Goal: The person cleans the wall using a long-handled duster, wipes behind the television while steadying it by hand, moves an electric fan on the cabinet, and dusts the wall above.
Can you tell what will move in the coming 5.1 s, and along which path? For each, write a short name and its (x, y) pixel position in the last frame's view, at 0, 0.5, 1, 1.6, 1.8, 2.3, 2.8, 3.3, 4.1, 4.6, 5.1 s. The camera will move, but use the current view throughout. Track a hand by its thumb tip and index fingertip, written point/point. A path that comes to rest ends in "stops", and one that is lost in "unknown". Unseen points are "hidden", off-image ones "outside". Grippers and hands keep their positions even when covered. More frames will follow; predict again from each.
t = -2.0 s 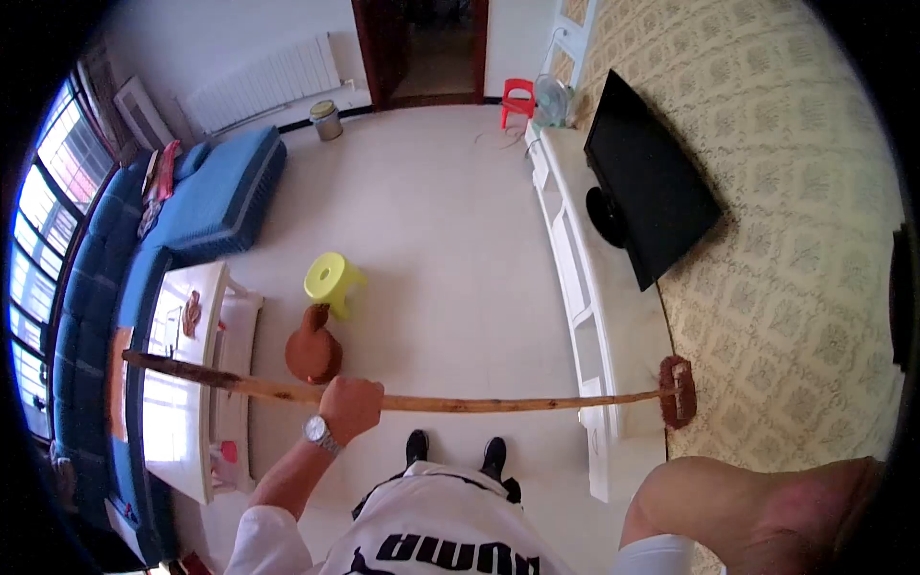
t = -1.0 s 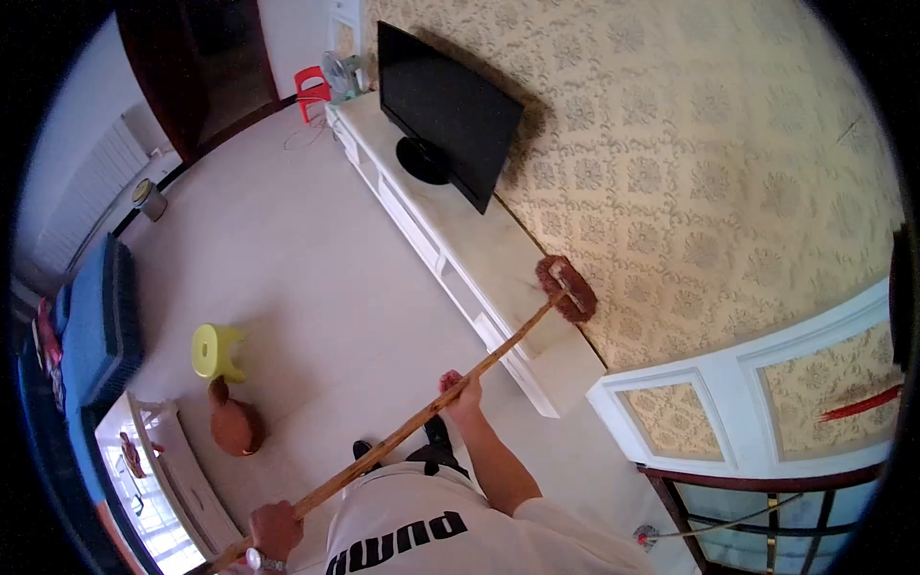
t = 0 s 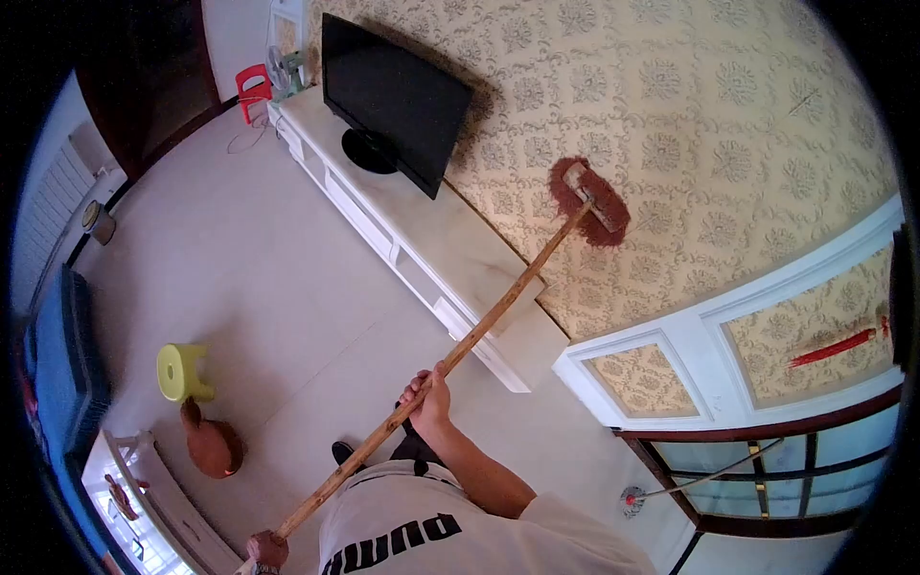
long wooden-handled duster with reddish-brown head: (446, 367) (431, 379) (418, 386) (431, 375) (436, 371) (449, 350) (433, 330) (423, 321) (389, 291) (377, 287) (360, 286)
left hand: (280, 540)/(274, 542) (262, 564)/(259, 563) outside (281, 539)/(276, 545) (288, 527)/(281, 535) (283, 519)/(276, 522) (280, 469)/(275, 472) (252, 512)/(248, 516) (216, 464)/(209, 472) (209, 443)/(206, 448) (208, 456)/(205, 453)
right hand: (442, 366)/(422, 379) (413, 386)/(401, 402) (391, 398)/(383, 412) (415, 371)/(416, 378) (414, 372)/(416, 377) (409, 370)/(412, 374) (445, 291)/(452, 294) (366, 353)/(370, 354) (359, 302)/(360, 306) (331, 295)/(334, 298) (309, 289)/(312, 293)

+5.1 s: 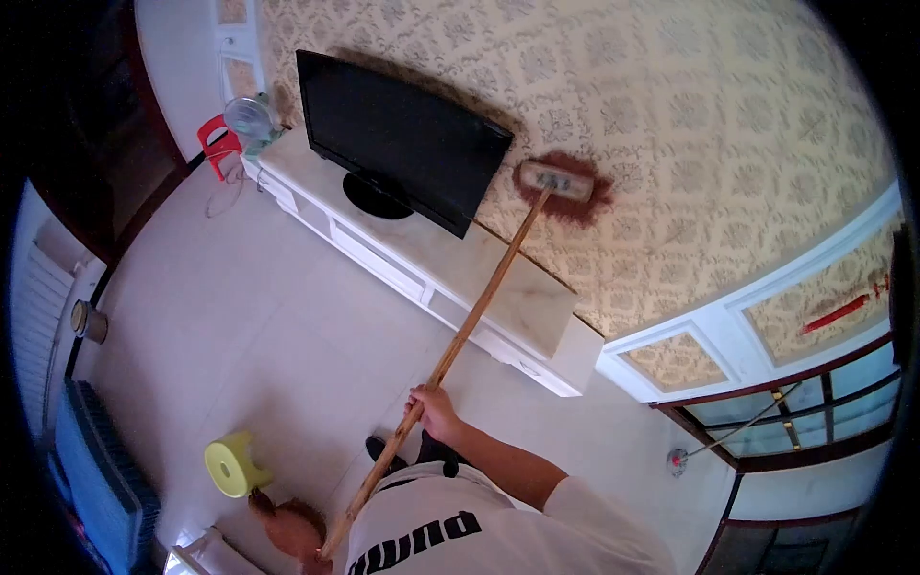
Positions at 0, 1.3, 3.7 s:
long wooden-handled duster with reddish-brown head: (446, 362) (429, 352) hidden
right hand: (413, 391)/(417, 393) (410, 356)/(416, 369) unknown

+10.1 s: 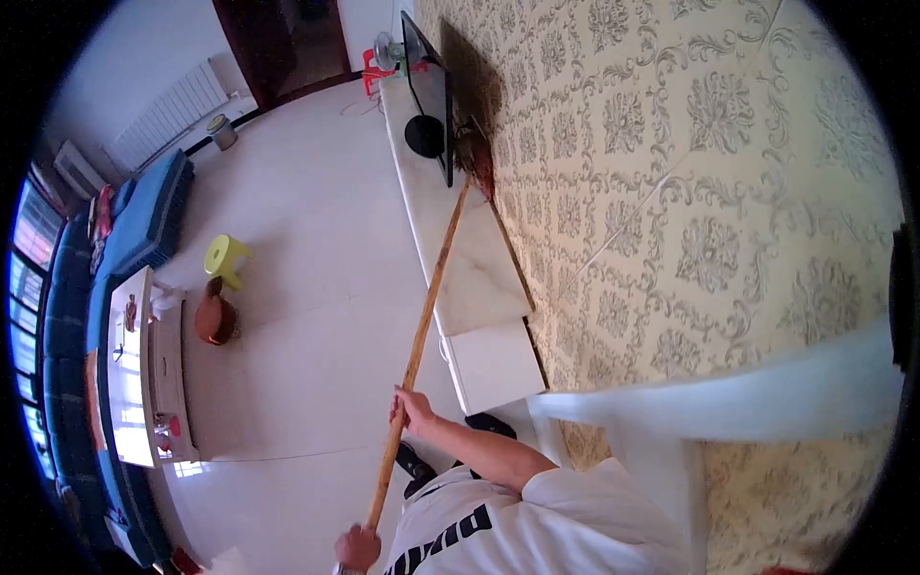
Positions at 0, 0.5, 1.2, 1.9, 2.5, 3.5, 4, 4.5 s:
long wooden-handled duster with reddish-brown head: (417, 352) (457, 346) (469, 345) (470, 329) (474, 341) (472, 339) (470, 338) (474, 367)
left hand: (374, 539)/(367, 539) outside (457, 559)/(456, 565) (464, 545)/(461, 549) (470, 556)/(466, 559) unknown
right hand: (394, 387)/(396, 398) (440, 395)/(447, 402) (452, 366)/(461, 373) (453, 348)/(462, 355) (458, 367)/(466, 375) unknown

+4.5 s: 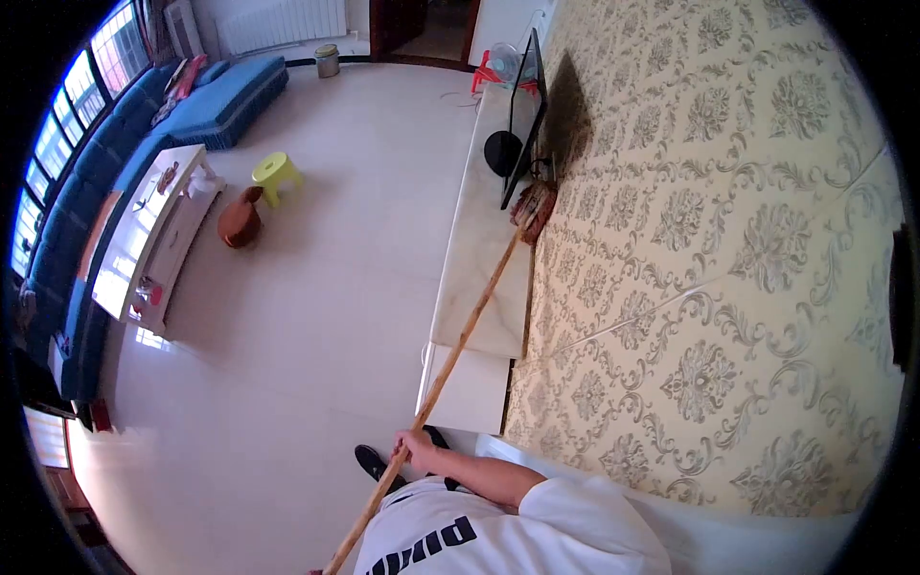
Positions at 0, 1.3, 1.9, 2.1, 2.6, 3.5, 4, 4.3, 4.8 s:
long wooden-handled duster with reddish-brown head: (440, 381) (434, 390) (436, 380) (424, 402) (399, 439) (425, 391) (440, 367) (443, 355) (448, 334)
left hand: outside outside (345, 557)/(340, 558) (327, 571)/(324, 572) (338, 560)/(337, 558) (325, 567)/(321, 564) (341, 546)/(333, 546) unknown
right hand: (394, 435)/(398, 441) (397, 432)/(402, 439) (411, 397)/(414, 405) (395, 420)/(399, 426) (409, 395)/(413, 404) (392, 422)/(396, 426) (411, 393)/(413, 401) unknown

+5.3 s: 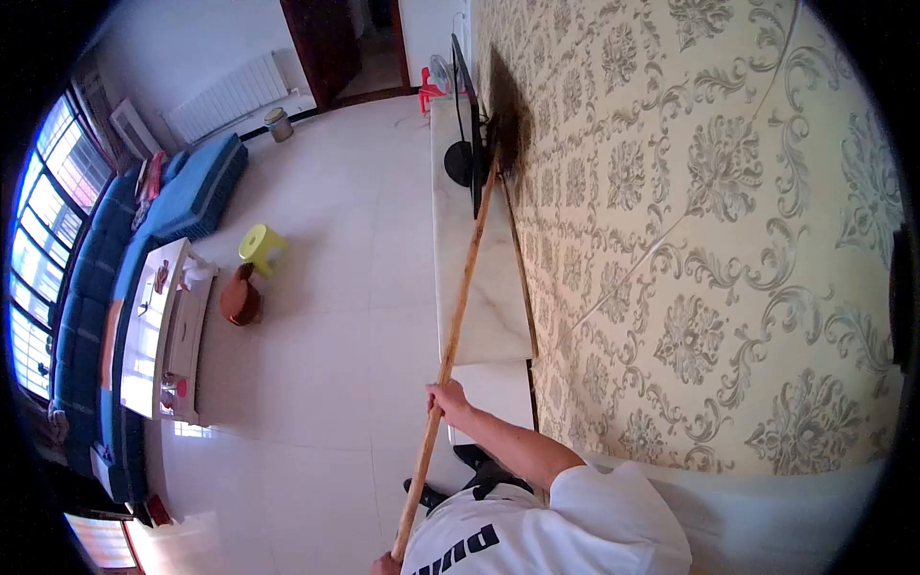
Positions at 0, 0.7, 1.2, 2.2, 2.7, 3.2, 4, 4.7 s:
long wooden-handled duster with reddish-brown head: (450, 352) (451, 354) (451, 321) (450, 341) (445, 364) (434, 315) (429, 252) (456, 158)
left hand: (401, 552)/(395, 551) (398, 560)/(394, 559) (405, 521)/(401, 520) (401, 548)/(393, 549) (391, 569)/(384, 570) (378, 550)/(370, 550) (351, 419)/(338, 420) (365, 214)/(367, 231)
right hand: (427, 387)/(433, 392) (429, 391)/(434, 400) (433, 334)/(438, 343) (428, 372)/(432, 381) (417, 416)/(422, 418) (383, 409)/(390, 413) (389, 313)/(399, 322) (419, 259)/(431, 267)

